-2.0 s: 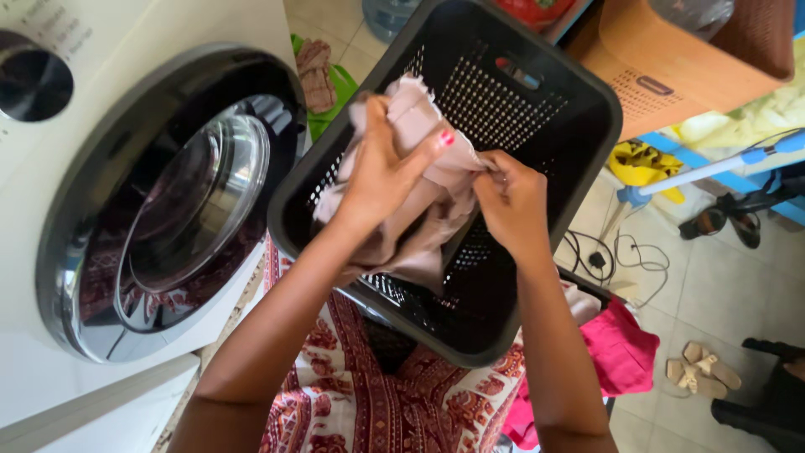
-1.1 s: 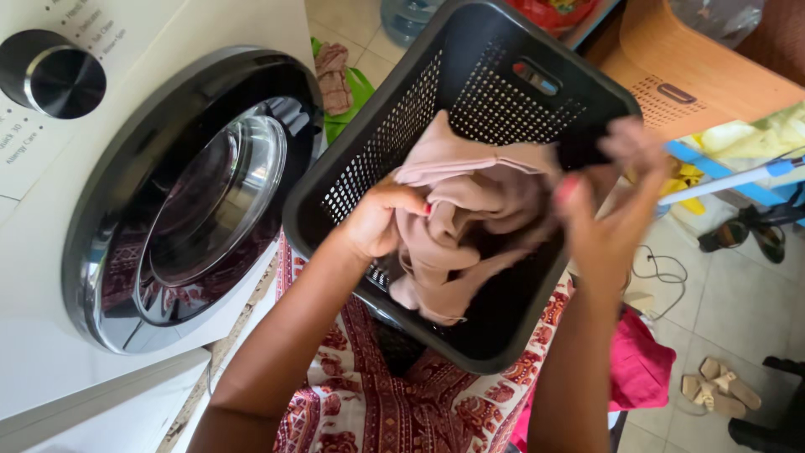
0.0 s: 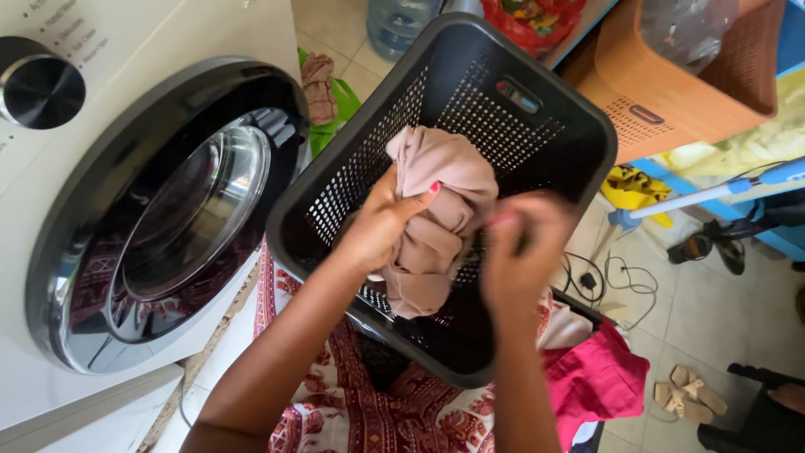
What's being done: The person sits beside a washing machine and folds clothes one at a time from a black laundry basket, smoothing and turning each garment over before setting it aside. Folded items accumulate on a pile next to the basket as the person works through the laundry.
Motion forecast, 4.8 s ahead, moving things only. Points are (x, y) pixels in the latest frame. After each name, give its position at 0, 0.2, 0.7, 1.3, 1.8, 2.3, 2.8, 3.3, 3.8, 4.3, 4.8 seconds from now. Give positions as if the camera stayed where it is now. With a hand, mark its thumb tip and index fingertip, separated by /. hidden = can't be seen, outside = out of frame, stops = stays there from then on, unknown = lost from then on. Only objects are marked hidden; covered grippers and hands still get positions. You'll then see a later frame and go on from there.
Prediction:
dusty pink garment: (434, 211) (425, 208) (473, 229) (402, 223) (399, 228) (476, 198) (442, 220) (433, 229) (447, 219) (514, 182) (424, 225)
left hand: (432, 194)/(431, 156) (418, 192)/(406, 139) (477, 252)/(442, 178) (397, 173)/(430, 171) (400, 184)/(423, 180) (368, 183)/(377, 156) (435, 217)/(428, 180) (411, 194)/(427, 197) (450, 271)/(436, 196) (483, 186)/(442, 138) (401, 202)/(417, 195)
right hand: (492, 211)/(505, 203) (472, 219)/(466, 224) (535, 192)/(519, 211) (435, 238)/(434, 223) (405, 244)/(404, 209) (622, 188)/(651, 169) (496, 199)/(515, 195) (476, 232)/(466, 227) (462, 239)/(465, 229) (677, 190)/(675, 200) (470, 226)/(460, 236)

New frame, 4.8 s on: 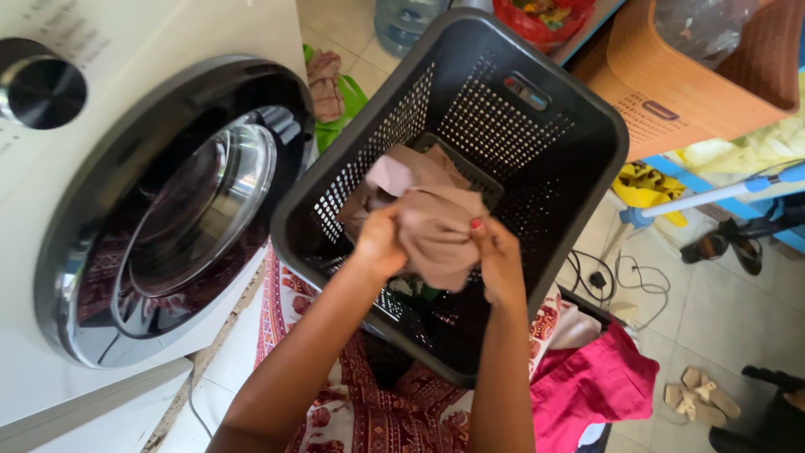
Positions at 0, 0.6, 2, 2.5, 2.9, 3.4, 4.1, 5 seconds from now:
dusty pink garment: (430, 220) (427, 224) (429, 221) (425, 226) (452, 187) (428, 231) (428, 233) (422, 224)
left hand: (407, 197)/(423, 190) (391, 207)/(414, 200) (393, 192)/(408, 197) (433, 227)/(433, 228) (438, 98)/(448, 102) (439, 213)/(434, 182) (418, 216)/(433, 212) (441, 226)/(448, 227)
right hand: (476, 222)/(466, 232) (496, 220)/(480, 210) (462, 261)/(465, 263) (491, 210)/(480, 203) (520, 120)/(509, 115) (483, 188)/(469, 190) (475, 190)/(467, 201) (459, 250)/(460, 240)

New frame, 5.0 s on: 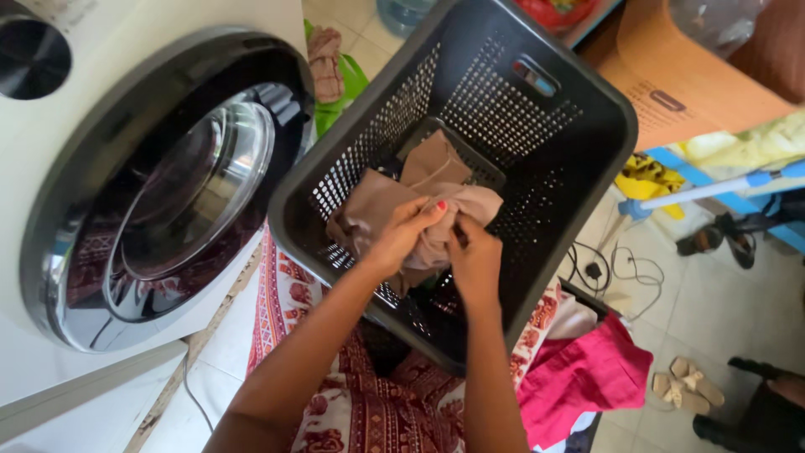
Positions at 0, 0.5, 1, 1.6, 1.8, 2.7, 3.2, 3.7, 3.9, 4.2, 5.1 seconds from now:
dusty pink garment: (421, 208) (508, 216) (430, 197) (434, 224) (451, 222) (524, 223) (505, 197) (553, 169) (414, 224) (472, 213) (478, 213)
left hand: (441, 209)/(448, 211) (394, 200)/(392, 192) (467, 214)/(469, 209) (430, 215)/(425, 217) (407, 191)/(423, 193) (447, 246)/(450, 237) (491, 215)/(471, 130) (426, 174)/(434, 143) (433, 191)/(437, 151) (395, 196)/(411, 150) (420, 189)/(382, 151)
right hand: (459, 235)/(459, 225) (784, 263)/(752, 203) (494, 199)/(504, 193) (508, 195)/(493, 200) (525, 199)/(514, 196) (763, 169)/(730, 153) (561, 165)/(567, 163) (613, 168)/(726, 92) (458, 187)/(463, 174) (570, 158)/(559, 146) (609, 205)/(565, 170)

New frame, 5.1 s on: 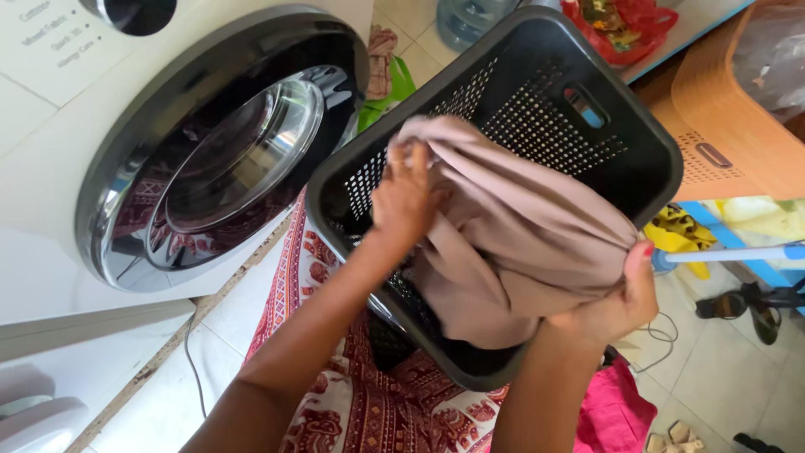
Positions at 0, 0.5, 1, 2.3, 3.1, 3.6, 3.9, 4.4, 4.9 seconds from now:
dusty pink garment: (509, 233) (473, 216) (503, 217) (493, 222) (448, 208) (475, 218) (591, 234) (543, 211) (481, 227)
left hand: (453, 200)/(423, 156) (439, 187)/(449, 159) (487, 202)/(452, 150) (459, 147)/(436, 152) (441, 153)/(457, 163) (476, 229)/(482, 165) (483, 232)/(506, 189) (424, 88)/(419, 80) (470, 226)/(473, 225)
right hand: (651, 248)/(610, 205) (559, 226)/(603, 212) (586, 184)/(570, 175) (585, 207)/(591, 203) (457, 226)/(460, 215) (494, 236)/(496, 230) (699, 261)/(698, 263) (739, 304)/(736, 307) (534, 230)/(549, 230)

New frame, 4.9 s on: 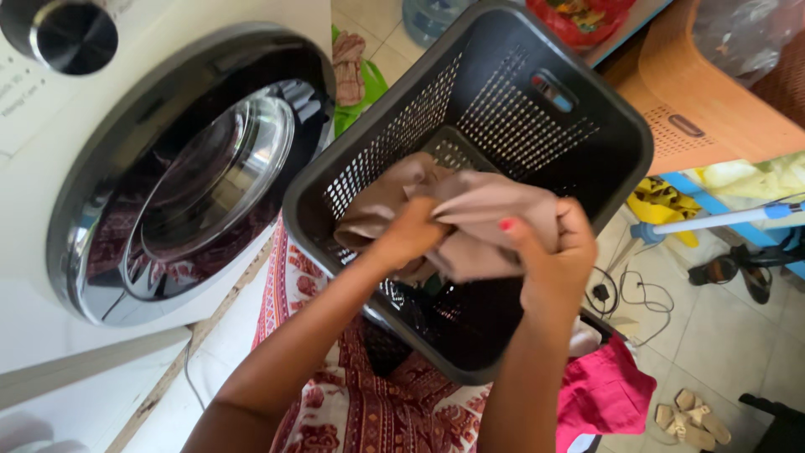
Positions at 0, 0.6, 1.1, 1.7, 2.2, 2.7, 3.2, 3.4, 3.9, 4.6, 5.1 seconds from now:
dusty pink garment: (463, 220) (447, 225) (432, 241) (427, 227) (536, 210) (437, 201) (435, 217) (435, 214) (422, 213) (468, 229) (430, 211)
left hand: (454, 220)/(457, 219) (433, 242)/(433, 206) (414, 201)/(437, 196) (377, 186)/(414, 186) (392, 163)/(399, 152) (467, 225)/(462, 215) (436, 229)/(438, 213) (437, 219)/(437, 207) (437, 219)/(444, 200) (421, 240)/(424, 235) (461, 249)/(465, 242)
right hand: (513, 218)/(528, 216) (518, 220)/(496, 212) (503, 218)/(513, 218) (449, 226)/(446, 225) (783, 228)/(778, 232) (526, 204)/(522, 215) (503, 215)/(487, 210) (512, 215)/(488, 210) (489, 221)/(499, 217) (647, 255)/(636, 248) (492, 241)/(509, 224)

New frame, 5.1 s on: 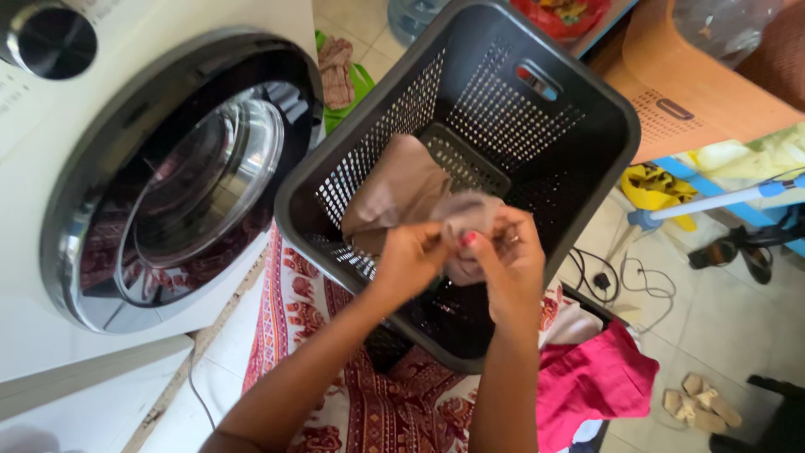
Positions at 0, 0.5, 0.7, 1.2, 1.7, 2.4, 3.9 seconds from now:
dusty pink garment: (421, 208) (426, 217) (435, 225) (427, 210) (519, 241) (539, 195) (441, 203)
left hand: (455, 245)/(459, 238) (422, 226)/(427, 205) (419, 214)/(434, 211) (411, 202)/(421, 182) (455, 308)/(456, 272) (495, 238)/(482, 147) (467, 180)/(457, 169)
right hand: (485, 235)/(500, 216) (504, 222)/(500, 214) (518, 218)/(504, 211) (471, 246)/(484, 230) (676, 239)/(660, 202) (660, 178)/(698, 132) (453, 248)/(494, 162)

